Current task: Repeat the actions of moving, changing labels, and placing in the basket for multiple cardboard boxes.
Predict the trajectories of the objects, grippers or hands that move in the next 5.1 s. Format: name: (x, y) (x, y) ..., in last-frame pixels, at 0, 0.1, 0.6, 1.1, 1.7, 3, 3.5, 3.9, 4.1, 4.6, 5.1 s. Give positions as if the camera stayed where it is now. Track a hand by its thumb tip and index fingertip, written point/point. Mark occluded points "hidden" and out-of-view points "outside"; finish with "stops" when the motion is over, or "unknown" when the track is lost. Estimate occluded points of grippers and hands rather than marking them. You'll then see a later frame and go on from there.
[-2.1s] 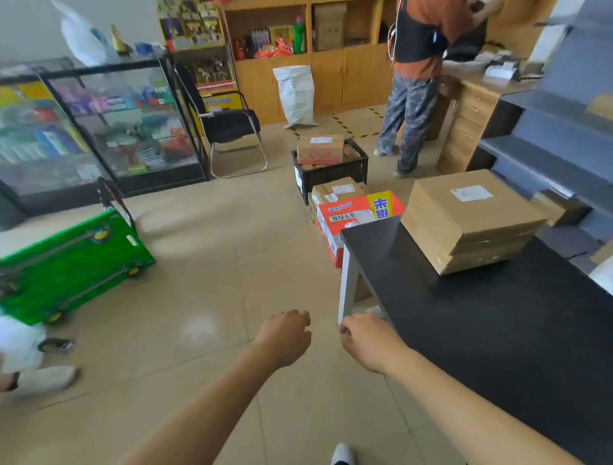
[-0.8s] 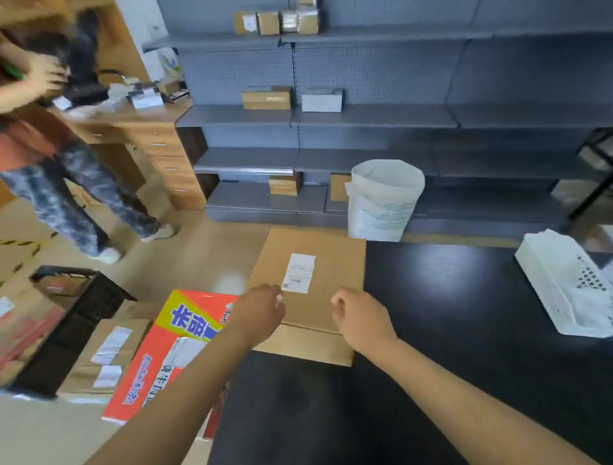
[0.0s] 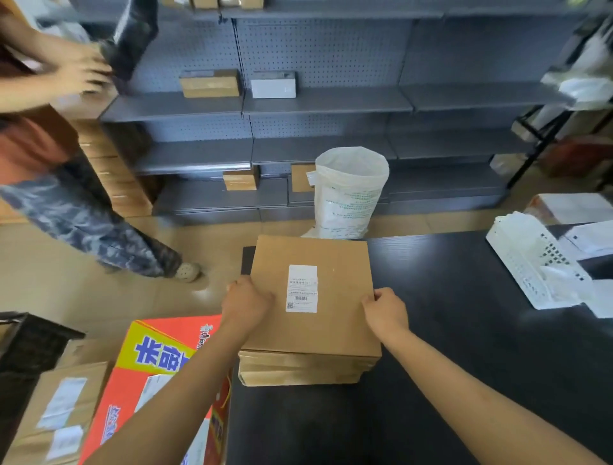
flat brown cardboard box: (311, 299) (323, 293) (426, 298) (475, 309) (478, 318) (484, 312) stops
narrow white shipping label: (302, 289) (314, 284) (424, 288) (473, 299) (478, 311) (480, 309) (480, 309) (480, 309) (480, 309) (482, 307) (485, 307)
left hand: (269, 292)/(250, 285) (278, 286)/(259, 274) (392, 291)/(366, 276) (443, 305)/(417, 292) (449, 318)/(431, 311) (471, 321)/(427, 305) (467, 323)/(441, 298) stops
right hand: (367, 292)/(369, 294) (378, 289)/(380, 291) (490, 292)/(488, 296) (536, 300)/(531, 306) (535, 307)/(531, 309) (528, 342)/(507, 328) (505, 328)/(498, 316) (510, 325)/(501, 323) (502, 322)/(495, 320) (509, 332)/(506, 326) (501, 320)/(504, 324)

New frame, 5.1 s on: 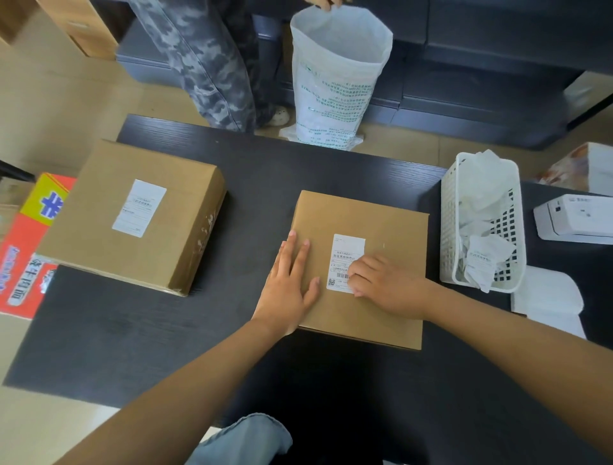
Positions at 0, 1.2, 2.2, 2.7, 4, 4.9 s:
narrow white shipping label: (346, 264) (346, 264) (347, 263) (344, 263) (342, 274) (404, 273)
right hand: (359, 284)/(362, 289) (368, 239)/(365, 242) (369, 246)/(367, 247) (368, 236)/(367, 237) (361, 268)/(358, 270) (422, 278)/(423, 278)

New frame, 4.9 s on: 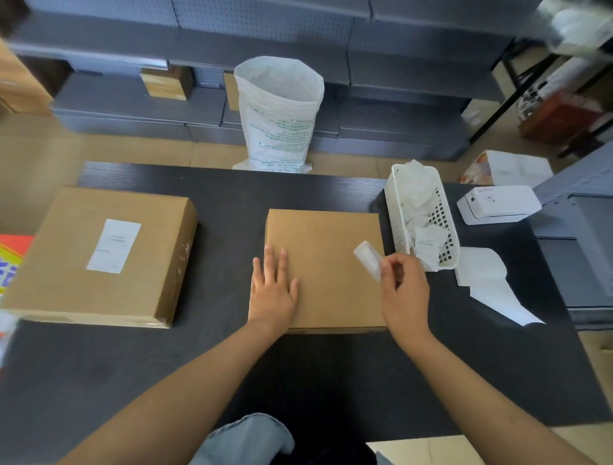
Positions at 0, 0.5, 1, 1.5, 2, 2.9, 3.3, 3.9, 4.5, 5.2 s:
narrow white shipping label: (369, 260) (390, 282) (457, 253) (424, 240) (425, 246) stops
long white label backing strip: (491, 284) (491, 284) (491, 284) (491, 284) (491, 284) (491, 284) (491, 284) (490, 281) (493, 280) (510, 317)
left hand: (295, 277)/(280, 249) (304, 275)/(299, 251) (373, 274)/(371, 251) (377, 284)/(374, 261) (377, 280)/(374, 259) (476, 281)/(469, 271) (507, 303)/(495, 295) (499, 288)/(491, 275) (494, 298)/(493, 288) (543, 379)/(537, 351)
right hand: (383, 261)/(384, 261) (402, 285)/(403, 284) (456, 251)/(460, 249) (426, 248)/(422, 241) (438, 246)/(436, 234) (547, 285)/(537, 276) (555, 298)/(541, 292) (525, 315)/(506, 310) (545, 294)/(540, 291) (529, 304)/(521, 316)

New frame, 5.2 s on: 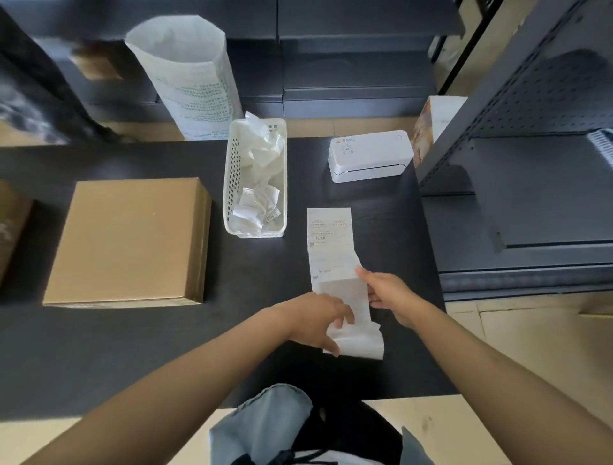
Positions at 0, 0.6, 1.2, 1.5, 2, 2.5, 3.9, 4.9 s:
long white label backing strip: (339, 283) (336, 303) (339, 304) (346, 292) stops
square white shipping label: (333, 268) (334, 283) (336, 259) (316, 218) (301, 177) (297, 215) (130, 235) (122, 238)
left hand: (339, 350)/(352, 319) (359, 306)/(357, 294) (330, 253)/(330, 254) (293, 201)/(298, 201) (279, 170)/(283, 172) (318, 269)/(319, 246) (109, 244)/(118, 215) (87, 229)/(81, 200)
right hand: (355, 268)/(352, 282) (351, 321)/(346, 317) (359, 305)/(348, 297) (370, 300)/(359, 302) (368, 252)/(366, 245) (322, 212)/(321, 215) (139, 224)/(140, 228) (139, 234)/(152, 203)

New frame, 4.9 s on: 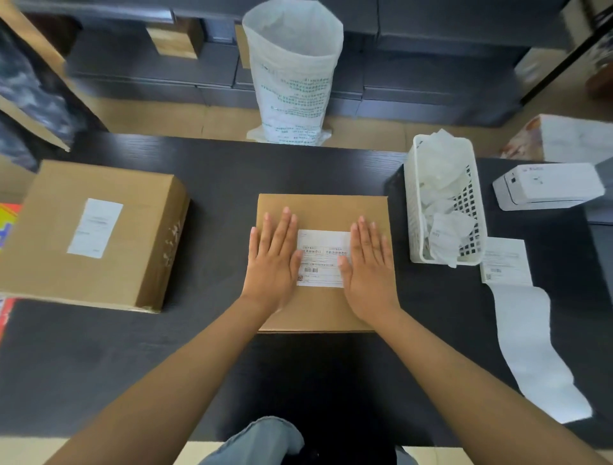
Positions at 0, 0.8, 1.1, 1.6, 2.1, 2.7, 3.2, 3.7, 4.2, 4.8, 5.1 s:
flat brown cardboard box: (323, 263) (320, 272) (321, 272) (338, 291) (464, 379) outside outside outside outside outside outside
square white shipping label: (322, 258) (321, 269) (321, 271) (343, 289) (499, 405) outside outside outside outside outside outside
left hand: (298, 248)/(290, 215) (269, 261)/(243, 246) (272, 278)/(251, 269) (287, 286)/(264, 274) (421, 364)/(383, 327) outside outside outside outside outside outside
right hand: (343, 256)/(357, 224) (378, 269)/(402, 254) (365, 290)/(382, 285) (386, 320)/(405, 313) (535, 449)/(545, 440) outside outside outside outside outside outside

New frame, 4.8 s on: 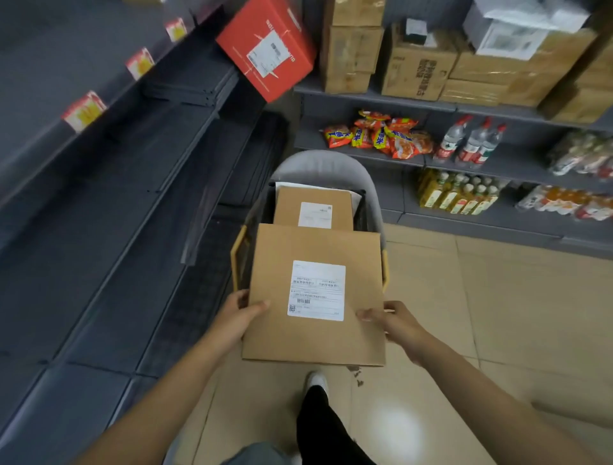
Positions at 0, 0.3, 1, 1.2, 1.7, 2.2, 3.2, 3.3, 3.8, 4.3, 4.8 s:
flat brown cardboard box: (316, 294) (314, 262) (308, 266) (313, 271) (312, 283) (311, 285) (312, 285) (312, 285) (312, 285) hidden hidden
square white shipping label: (317, 290) (313, 238) (301, 254) (304, 261) hidden hidden hidden hidden (318, 303) hidden hidden
left hand: (270, 301)/(254, 291) (273, 265)/(261, 256) (273, 270)/(267, 256) (282, 259)/(271, 258) (277, 273)/(275, 272) (277, 276)/(273, 274) (269, 234)/(261, 222) (266, 220)/(260, 207) (199, 193)/(189, 183) outside unknown
right hand: (360, 313)/(370, 308) (344, 276)/(358, 273) (336, 282)/(352, 270) (343, 292)/(355, 284) (323, 295)/(342, 289) (336, 281)/(342, 286) (335, 244)/(346, 253) (331, 230)/(341, 227) (282, 182)/(279, 172) outside unknown

